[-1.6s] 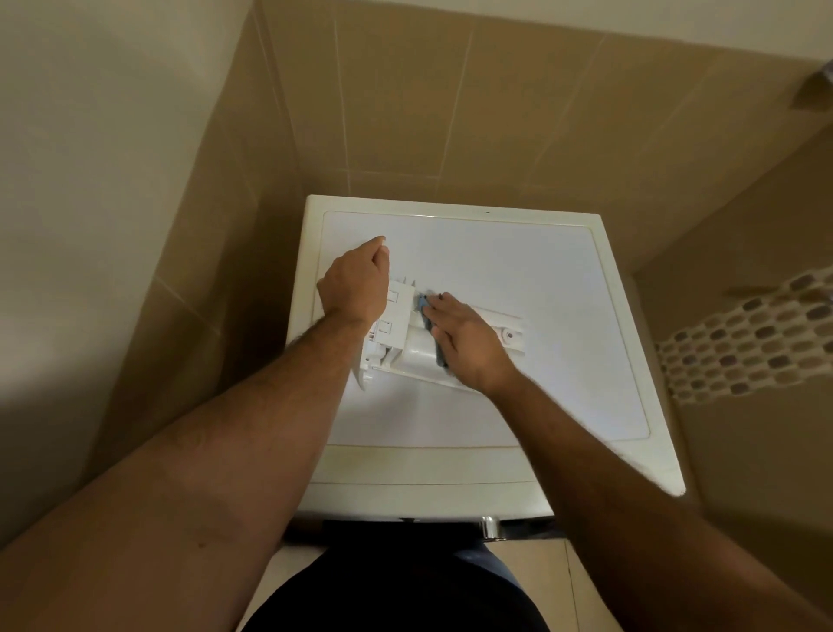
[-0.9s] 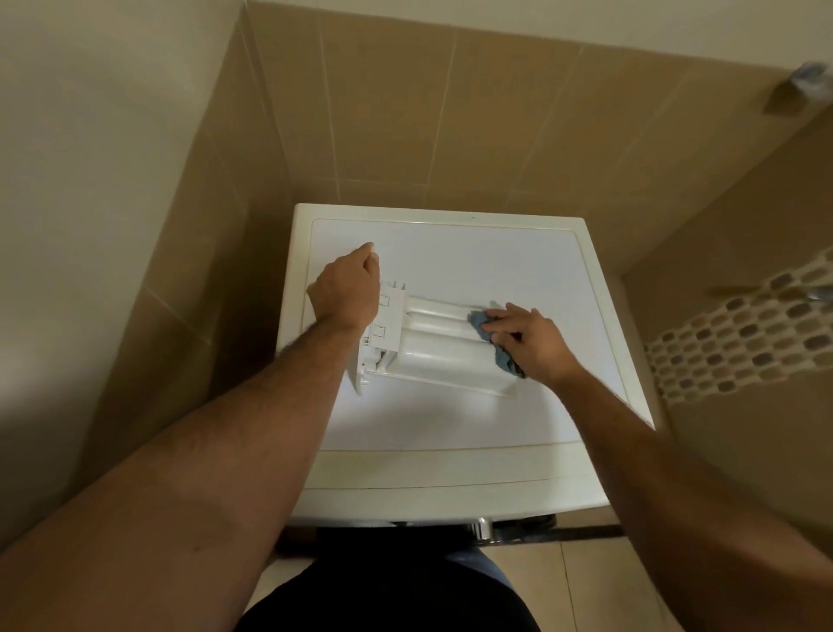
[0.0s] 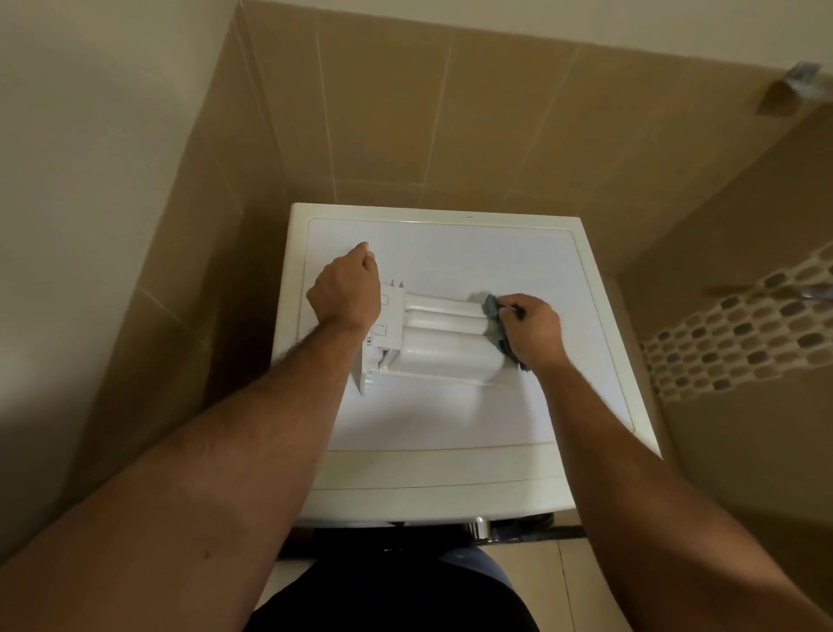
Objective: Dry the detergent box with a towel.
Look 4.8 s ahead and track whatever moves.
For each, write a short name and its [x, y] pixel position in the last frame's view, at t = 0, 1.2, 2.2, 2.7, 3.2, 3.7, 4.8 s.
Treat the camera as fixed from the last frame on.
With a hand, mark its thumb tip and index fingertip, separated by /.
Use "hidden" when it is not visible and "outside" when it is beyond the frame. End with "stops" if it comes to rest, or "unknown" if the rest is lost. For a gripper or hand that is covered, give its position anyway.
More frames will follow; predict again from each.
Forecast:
blue towel: [500, 327] [481, 344] [418, 353] [420, 348] [447, 339] [479, 338] [498, 344]
left hand: [363, 250]/[356, 240] [365, 251]/[353, 242] [370, 256]/[359, 243] [372, 259]/[357, 246] [370, 262]/[360, 242] [368, 262]/[360, 243] [398, 250]/[365, 224]
right hand: [517, 308]/[500, 312] [489, 351]/[480, 317] [413, 366]/[419, 297] [404, 360]/[414, 300] [433, 363]/[440, 304] [470, 361]/[478, 306] [491, 338]/[510, 295]

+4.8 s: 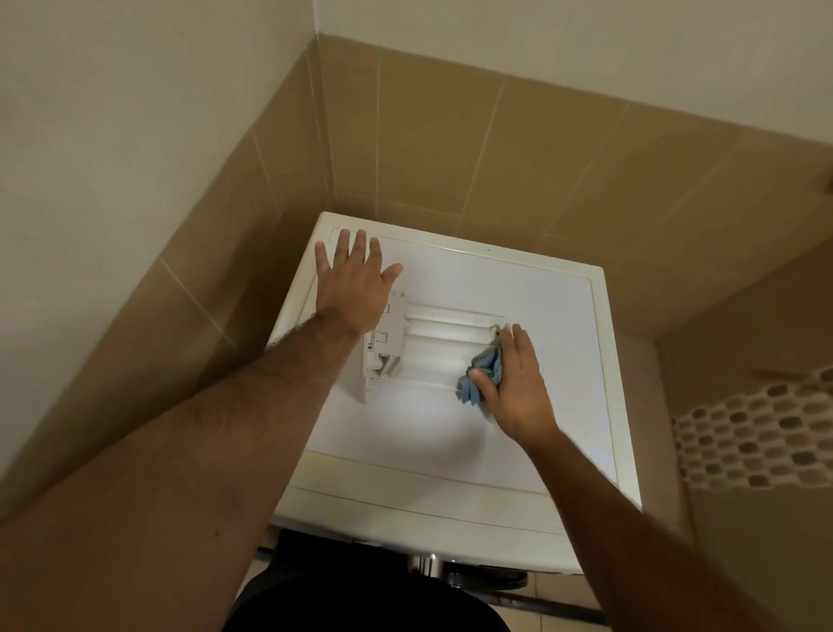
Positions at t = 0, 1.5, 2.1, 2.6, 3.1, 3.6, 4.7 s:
white detergent drawer: [427, 347] [423, 359] [422, 366] [417, 353] [404, 353] [415, 346] [421, 363]
blue towel: [482, 374] [466, 387] [409, 303] [390, 311] [393, 303] [426, 260] [396, 317]
left hand: [396, 263]/[373, 236] [387, 289]/[388, 278] [355, 315]/[361, 303] [358, 316]/[364, 307] [352, 315]/[358, 304] [354, 317]/[359, 303] [361, 314]/[364, 306]
right hand: [474, 367]/[503, 327] [464, 400]/[472, 391] [415, 320]/[406, 292] [392, 332]/[380, 301] [392, 292]/[401, 281] [433, 260]/[433, 258] [416, 336]/[393, 316]

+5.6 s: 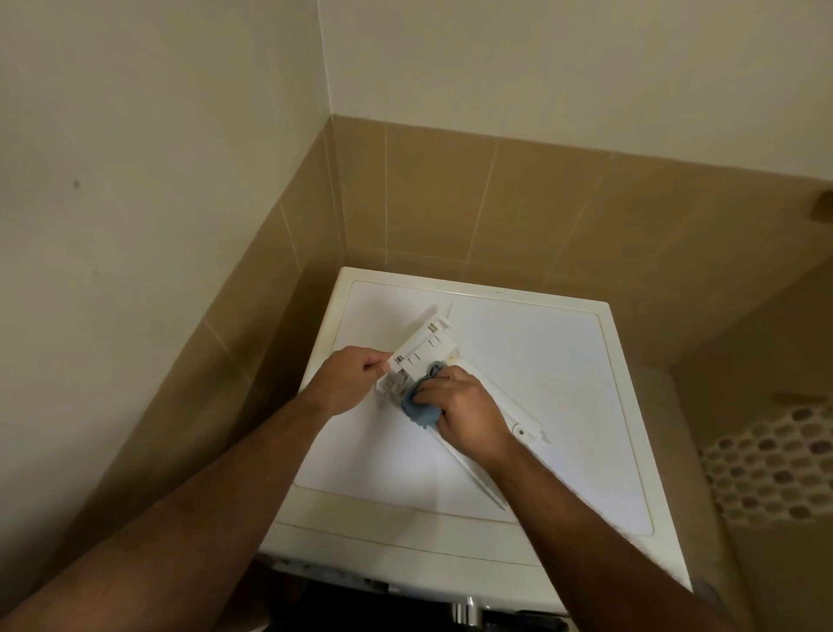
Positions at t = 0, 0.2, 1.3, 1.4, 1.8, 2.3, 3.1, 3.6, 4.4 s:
white detergent drawer: [452, 401] [445, 404] [441, 408] [441, 404] [437, 399] [434, 394] [446, 400] [450, 394] [487, 368]
blue towel: [422, 399] [444, 371] [413, 371] [429, 343] [407, 351] [457, 384] [521, 417] [537, 419] [568, 334]
left hand: [387, 363]/[392, 353] [386, 363]/[392, 354] [387, 362]/[393, 362] [386, 362]/[393, 353] [370, 365]/[383, 359] [388, 357]/[400, 356] [388, 360]/[399, 361] [390, 351]/[400, 349] [457, 295]/[478, 283]
right hand: [430, 408]/[416, 411] [454, 382]/[438, 380] [429, 371]/[413, 363] [445, 340]/[432, 332] [423, 351]/[410, 350] [465, 397]/[456, 401] [519, 423]/[517, 413] [538, 411]/[537, 405] [568, 290]/[574, 299]

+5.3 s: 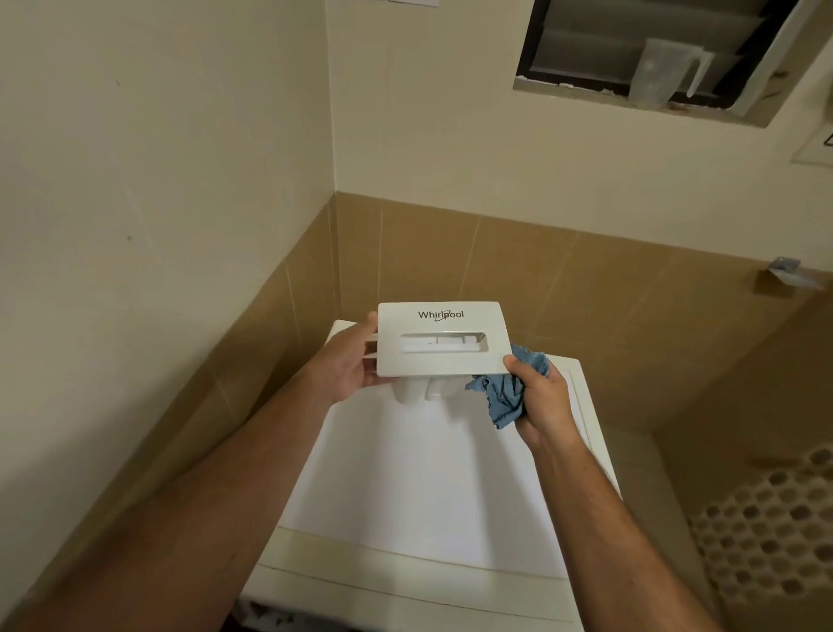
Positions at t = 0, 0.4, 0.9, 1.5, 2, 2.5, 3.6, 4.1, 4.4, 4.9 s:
white detergent drawer: [439, 354] [448, 359] [443, 378] [445, 377] [442, 365] [457, 375] [461, 371] [459, 376] [459, 377] [457, 370]
blue towel: [509, 388] [545, 394] [467, 358] [466, 395] [490, 353] [419, 348] [447, 388] [457, 389] [486, 387] [513, 404]
left hand: [379, 315]/[397, 329] [393, 341]/[403, 341] [391, 359]/[400, 362] [391, 356]/[398, 358] [395, 360]/[401, 360] [402, 365]/[408, 365] [407, 361]/[411, 364] [407, 364]/[408, 364] [408, 365]/[413, 365] [410, 374]/[418, 374]
right hand: [505, 362]/[507, 353] [555, 362]/[551, 365] [478, 348]/[476, 319] [465, 429]/[474, 385] [506, 365]/[497, 335] [423, 363]/[420, 325] [450, 407]/[437, 394] [478, 406]/[452, 389] [511, 419]/[492, 383] [525, 373]/[511, 373]

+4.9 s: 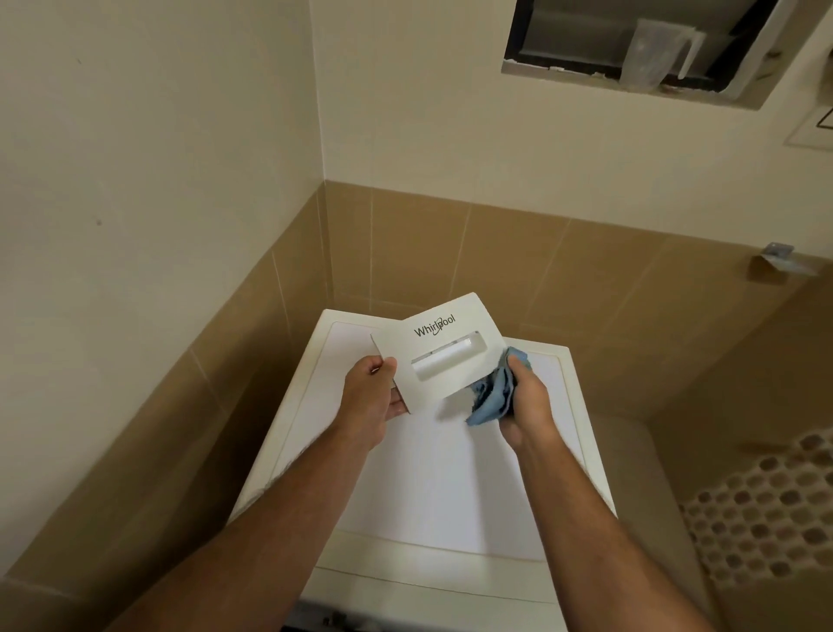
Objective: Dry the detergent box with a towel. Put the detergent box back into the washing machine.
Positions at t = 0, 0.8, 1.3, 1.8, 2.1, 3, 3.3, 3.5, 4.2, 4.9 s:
white detergent drawer: [439, 356] [422, 358] [408, 345] [400, 332] [399, 329] [397, 325] [399, 328] [404, 339] [362, 413] [322, 422]
blue towel: [496, 390] [488, 341] [445, 319] [438, 367] [444, 351] [442, 352] [429, 365] [434, 355] [458, 417] [384, 480]
left hand: [391, 360]/[399, 360] [402, 285]/[413, 300] [380, 281]/[385, 290] [355, 278]/[361, 283] [350, 281]/[357, 284] [344, 284]/[349, 287] [347, 285]/[353, 290] [362, 287]/[368, 292] [397, 343]/[396, 349] [289, 387]/[315, 435]
right hand: [507, 359]/[493, 358] [475, 320]/[470, 305] [455, 357]/[442, 315] [455, 396]/[427, 366] [472, 376]/[453, 339] [473, 377]/[454, 345] [432, 391]/[415, 357] [459, 362]/[436, 351] [408, 392]/[438, 393] [370, 439]/[383, 461]

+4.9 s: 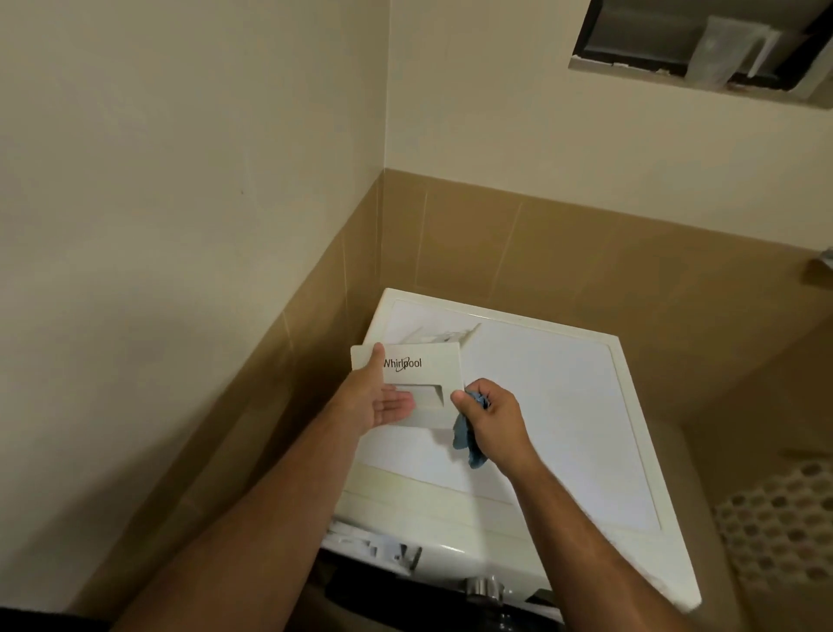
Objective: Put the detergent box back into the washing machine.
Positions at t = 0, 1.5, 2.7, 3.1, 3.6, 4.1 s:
white detergent drawer: [413, 377] [343, 606] outside outside outside [346, 606]
blue towel: [469, 429] outside outside outside [461, 569] [463, 528]
left hand: [385, 344]/[403, 389] [304, 621]/outside outside outside outside outside
right hand: [456, 393]/[467, 413] outside outside outside [465, 565]/[455, 539] [426, 515]/[445, 477]

